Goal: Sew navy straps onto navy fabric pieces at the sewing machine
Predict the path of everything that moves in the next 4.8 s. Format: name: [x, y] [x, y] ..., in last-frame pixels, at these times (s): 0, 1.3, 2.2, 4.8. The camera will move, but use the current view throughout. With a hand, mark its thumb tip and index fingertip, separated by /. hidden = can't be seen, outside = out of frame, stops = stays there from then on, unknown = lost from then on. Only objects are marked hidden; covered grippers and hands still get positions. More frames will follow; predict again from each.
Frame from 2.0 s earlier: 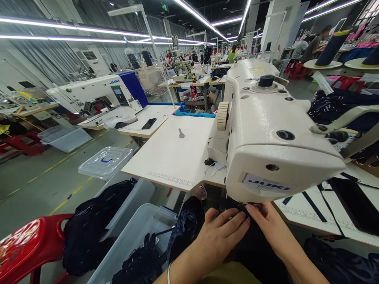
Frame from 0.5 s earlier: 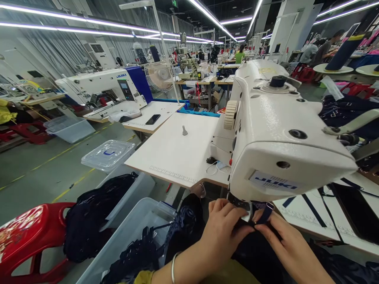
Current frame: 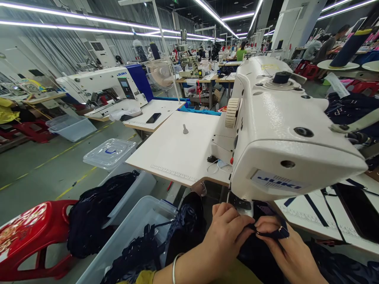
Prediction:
navy fabric garment piece: [256, 256] [252, 245] [259, 241] [252, 249]
navy strap with slider: [278, 233] [252, 206] hidden hidden
left hand: [253, 227]/[253, 222] [237, 233]/[250, 226] [247, 224]/[247, 207] [206, 224]/[212, 218]
right hand: [261, 232]/[258, 233] [249, 208]/[249, 206] [247, 188]/[245, 193] unknown

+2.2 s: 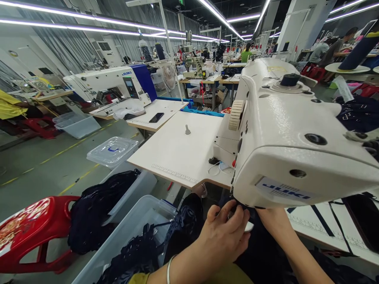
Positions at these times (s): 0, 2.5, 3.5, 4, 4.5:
navy fabric garment piece: [261, 248] [252, 255] [249, 260] [252, 267] [247, 247]
left hand: [248, 230]/[248, 212] [206, 227]/[212, 222] [239, 255]/[241, 253] [250, 272]/[238, 253] [238, 228]/[250, 224]

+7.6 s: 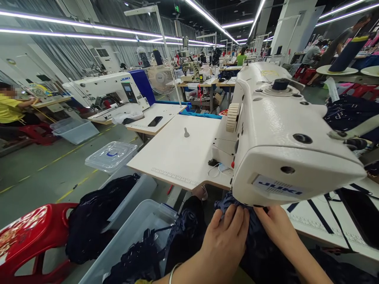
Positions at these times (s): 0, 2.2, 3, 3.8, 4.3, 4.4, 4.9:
navy fabric garment piece: [258, 241] [266, 262] [257, 255] [238, 247] stops
navy strap: [320, 216] [320, 216] hidden [271, 209] [294, 203] [292, 205] [258, 207]
left hand: [245, 229]/[247, 211] [259, 247]/[258, 247] [252, 231]/[250, 218] [242, 226]/[248, 222] stops

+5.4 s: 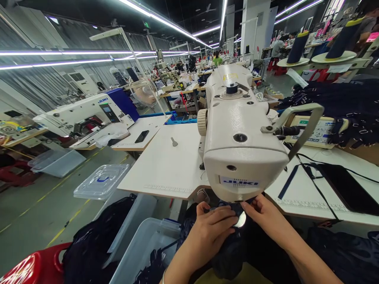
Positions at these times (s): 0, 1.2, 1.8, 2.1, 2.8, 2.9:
navy fabric garment piece: [233, 248] [255, 236] [256, 238] [256, 237] [252, 239] [253, 239]
left hand: [234, 227]/[240, 221] [246, 226]/[240, 206] [247, 226]/[239, 207] [249, 228]/[239, 207] [246, 231]/[239, 210] [246, 231]/[239, 210]
right hand: [242, 201]/[243, 199] [237, 191]/[238, 190] [235, 192]/[235, 189] [235, 192]/[233, 189] [237, 195]/[235, 194] [237, 195]/[235, 194]

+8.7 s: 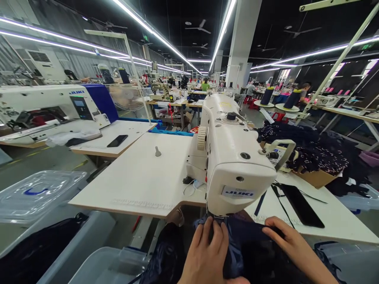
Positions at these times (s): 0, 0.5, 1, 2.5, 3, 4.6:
navy fabric garment piece: [246, 248] [238, 252] [230, 251] [229, 256] [230, 258] outside
left hand: outside/[226, 225] [212, 249]/[212, 229] [213, 248]/[223, 236] [209, 245]/[221, 230] [212, 246]/[221, 230] outside
right hand: [264, 229]/[267, 231] [262, 221]/[265, 231] [231, 220]/[232, 224] [228, 220]/[223, 222] [228, 220]/[227, 229] unknown

